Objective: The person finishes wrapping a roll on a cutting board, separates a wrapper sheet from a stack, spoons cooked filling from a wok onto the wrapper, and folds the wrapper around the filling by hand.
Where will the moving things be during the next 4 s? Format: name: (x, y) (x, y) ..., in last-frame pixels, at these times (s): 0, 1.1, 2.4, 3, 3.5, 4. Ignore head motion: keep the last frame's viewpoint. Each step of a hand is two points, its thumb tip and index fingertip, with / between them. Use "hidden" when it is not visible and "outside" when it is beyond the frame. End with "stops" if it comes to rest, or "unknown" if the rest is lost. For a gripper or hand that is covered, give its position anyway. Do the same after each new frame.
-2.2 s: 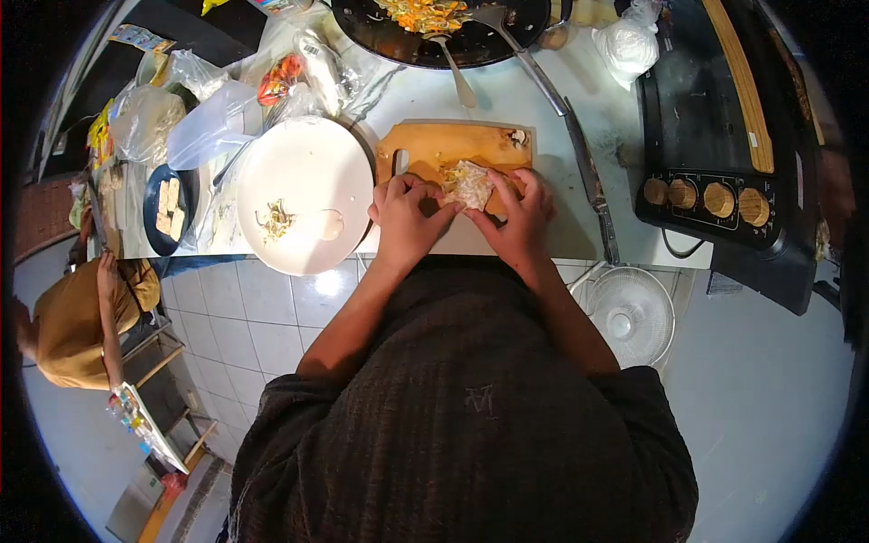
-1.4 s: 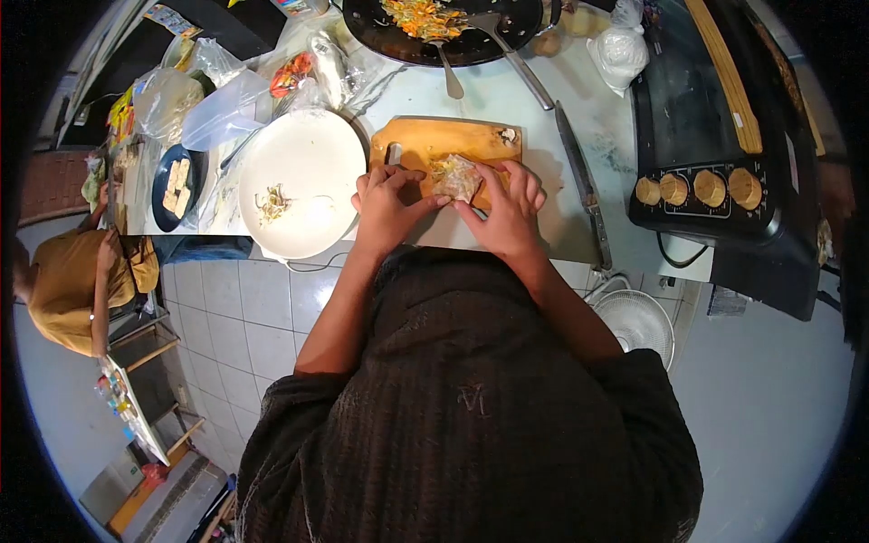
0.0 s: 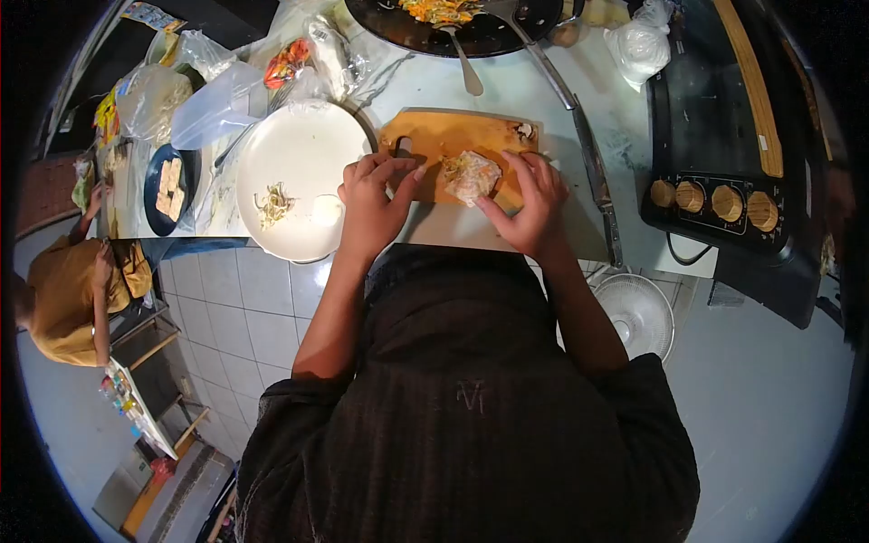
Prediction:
small vegetable-filled roll: (471, 178) (466, 180) (473, 162) stops
stack of white wrappers in clear plastic: (329, 57) (329, 57) (329, 57) (329, 57) (328, 45) (315, 33)
left hand: (416, 179)/(411, 167) (454, 196)/(435, 195) (449, 167)/(443, 157) (346, 78)/(338, 76) (313, 38)/(300, 28) (328, 42)/(303, 48)
right hand: (481, 201)/(508, 155) (480, 176)/(490, 168) (490, 168)/(490, 157) (512, 159)/(516, 152) (526, 161)/(532, 154) (524, 152)/(530, 145)

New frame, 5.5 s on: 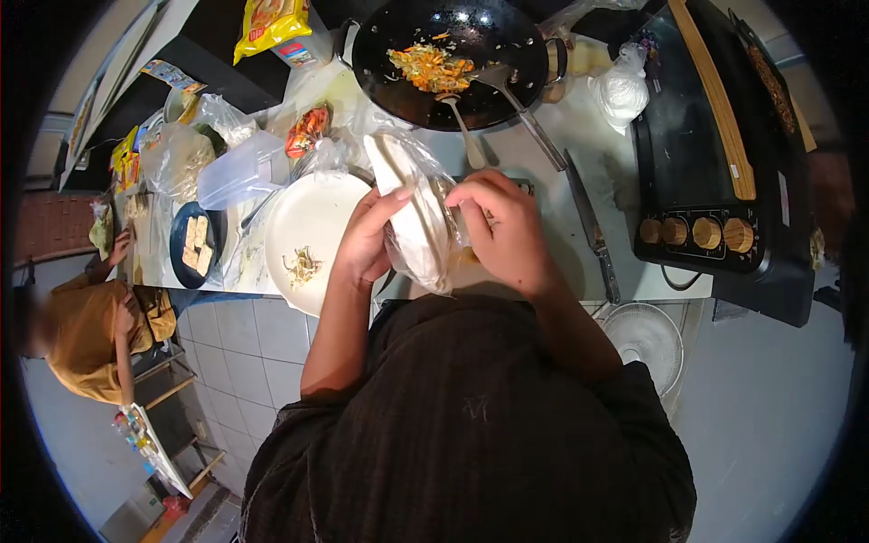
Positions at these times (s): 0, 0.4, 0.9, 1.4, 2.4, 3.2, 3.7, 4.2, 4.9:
stack of white wrappers in clear plastic: (413, 210) (441, 210) (574, 237) (588, 249) (581, 239) (578, 240) (591, 245) (575, 247) (574, 228)
single thin white wrapper sheet: hidden hidden hidden hidden hidden (584, 234) (599, 238) (629, 247) (521, 266)
left hand: (403, 189)/(421, 179) (427, 195)/(451, 182) (590, 220)/(594, 223) (613, 252)/(606, 239) (577, 210)/(576, 187) (571, 218)/(573, 196) (574, 220)/(591, 192) (577, 218)/(576, 201) (517, 264)/(518, 234)
right hand: (466, 199)/(454, 198) (503, 215)/(490, 202) (613, 265)/(610, 249) (622, 259)/(625, 236) (610, 244)/(622, 229) (598, 241)/(603, 239) (613, 241)/(619, 228) (645, 238)/(653, 223) (557, 271)/(556, 241)

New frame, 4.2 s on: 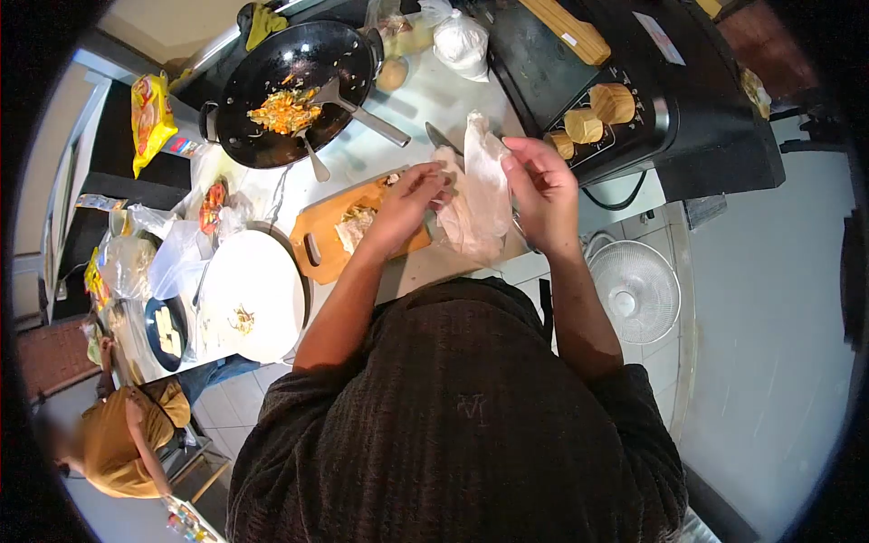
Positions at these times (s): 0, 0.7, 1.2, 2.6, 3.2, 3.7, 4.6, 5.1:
stack of white wrappers in clear plastic: (459, 210) (427, 192) stops
single thin white wrapper sheet: (486, 183) (392, 251) (355, 257) (364, 255) (345, 225) (353, 220) (357, 231) (358, 237)
left hand: (439, 181)/(440, 166) (382, 251)/(381, 223) (321, 257)/(320, 249) (329, 272)/(320, 262) (301, 228)/(301, 223) (323, 239)/(313, 216) (354, 255)/(340, 213) (352, 258)/(339, 225)
right hand: (502, 165)/(503, 145) (428, 242)/(423, 213) (389, 251)/(383, 230) (408, 255)/(398, 254) (385, 207)/(374, 201) (388, 206)/(386, 185) (368, 250)/(360, 214) (363, 245)/(359, 223)

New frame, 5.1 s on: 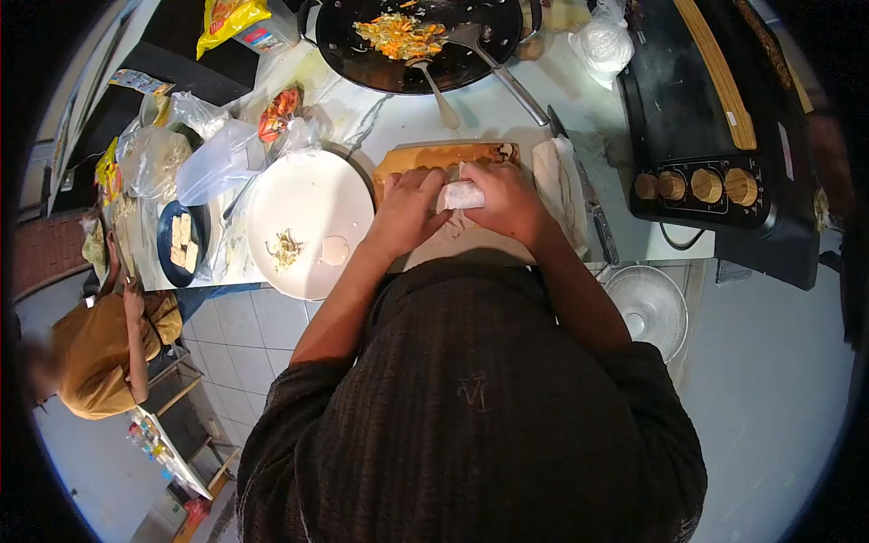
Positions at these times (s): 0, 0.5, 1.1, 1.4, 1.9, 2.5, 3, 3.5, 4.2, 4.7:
single thin white wrapper sheet: (462, 197) (457, 184) (456, 187) (468, 176) (471, 160) (471, 169) (469, 169) (463, 172) stops
left hand: (446, 216)/(444, 178) (448, 202)/(451, 172) (440, 181)/(426, 164) (432, 167)/(433, 153) (442, 182)/(441, 155) (441, 181)/(439, 158) (446, 173)/(438, 161) (430, 172)/(423, 159) (459, 175)/(448, 147) (424, 170)/(419, 163)
right hand: (465, 208)/(466, 183) (469, 203)/(467, 171) (475, 175)/(492, 166) (491, 159)/(495, 157) (506, 160)/(493, 150) (499, 173)/(499, 153) (494, 170)/(492, 160) (492, 164)/(496, 157) stops

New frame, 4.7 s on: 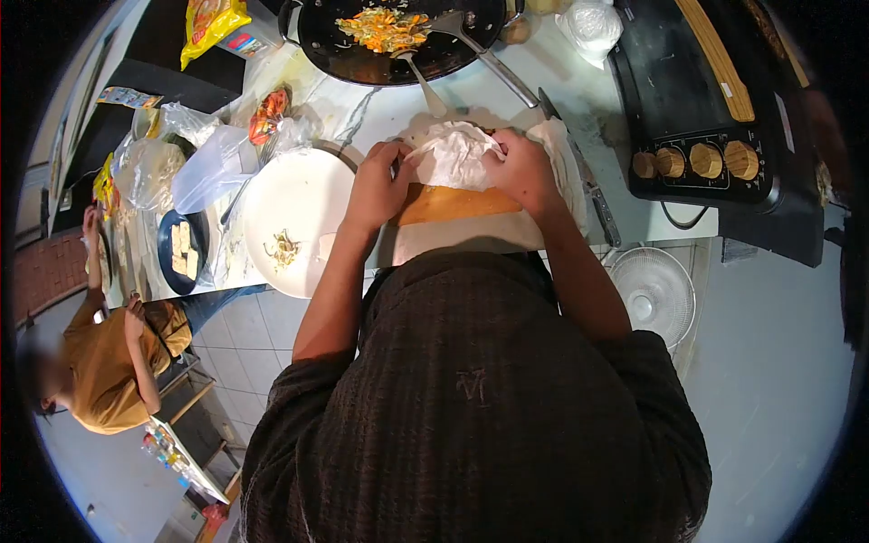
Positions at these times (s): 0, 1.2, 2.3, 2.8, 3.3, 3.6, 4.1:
single thin white wrapper sheet: (454, 156) (456, 159) (461, 161) (469, 168) (473, 171) (472, 176) (473, 179)
left hand: (414, 160)/(409, 154) (404, 151)/(409, 130) (434, 154)/(420, 130) (439, 167)/(438, 145) (434, 181)/(445, 169) (446, 178)/(444, 169) (461, 180)/(451, 151)
right hand: (488, 152)/(493, 142) (491, 168)/(499, 162) (461, 152)/(459, 130) (469, 149)/(463, 139) (481, 147)/(463, 141) (487, 153)/(467, 156) (488, 160)/(472, 156)

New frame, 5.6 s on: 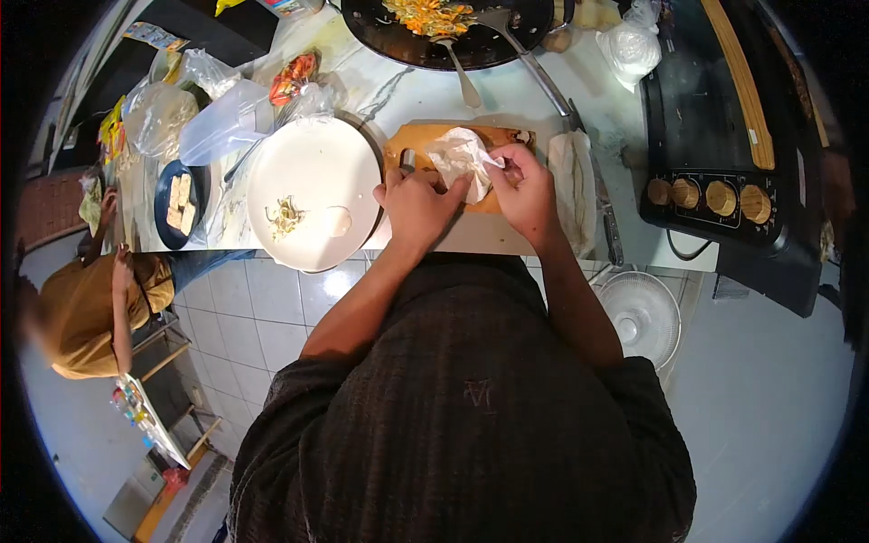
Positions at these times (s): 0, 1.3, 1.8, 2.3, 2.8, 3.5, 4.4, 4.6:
single thin white wrapper sheet: (462, 160) (467, 170) (469, 183) (472, 187) (476, 187) (475, 191) (488, 169) (486, 172)
left hand: (467, 182)/(439, 195) (453, 171)/(445, 164) (451, 185)/(456, 176) (459, 174)/(445, 176) (467, 187)/(469, 175) (468, 192)/(457, 174) (477, 186)/(473, 165) (475, 190)/(470, 168)
right hand: (489, 165)/(493, 158) (474, 169)/(480, 140) (486, 178)/(480, 160) (491, 178)/(485, 169) (490, 179)/(491, 168) (485, 185)/(489, 169) (506, 183)/(499, 165) (510, 186)/(499, 169)

